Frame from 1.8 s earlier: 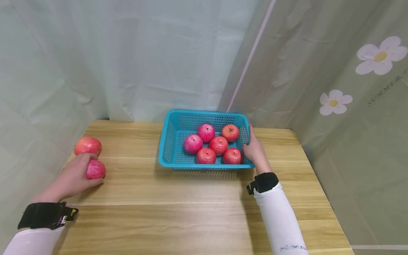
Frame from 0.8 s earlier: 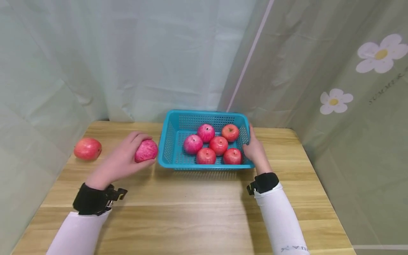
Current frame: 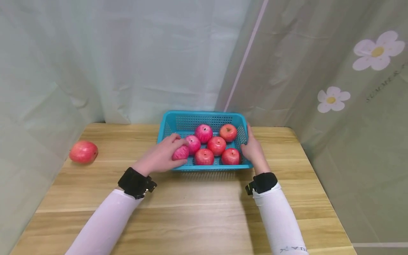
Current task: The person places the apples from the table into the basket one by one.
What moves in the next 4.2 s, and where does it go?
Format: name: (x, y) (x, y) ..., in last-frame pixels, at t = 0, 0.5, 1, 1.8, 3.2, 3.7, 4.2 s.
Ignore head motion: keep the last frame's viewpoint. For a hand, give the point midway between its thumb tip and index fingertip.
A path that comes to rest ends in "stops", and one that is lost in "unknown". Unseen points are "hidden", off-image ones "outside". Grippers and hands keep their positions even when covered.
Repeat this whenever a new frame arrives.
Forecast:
left hand: (180, 155) (180, 156) (180, 159) (182, 161) (181, 151) (175, 150) (152, 145)

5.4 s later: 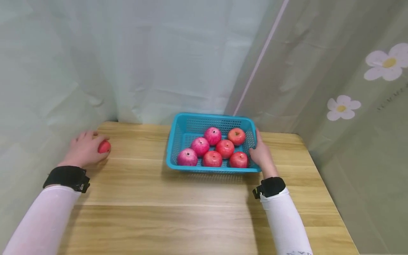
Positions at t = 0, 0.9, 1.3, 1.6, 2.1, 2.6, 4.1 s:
orange-red apple: (101, 147) (100, 145) (99, 144) (99, 146) (110, 140) (139, 126) (191, 131)
left hand: (100, 144) (93, 145) (94, 144) (95, 148) (106, 138) (137, 124) (188, 133)

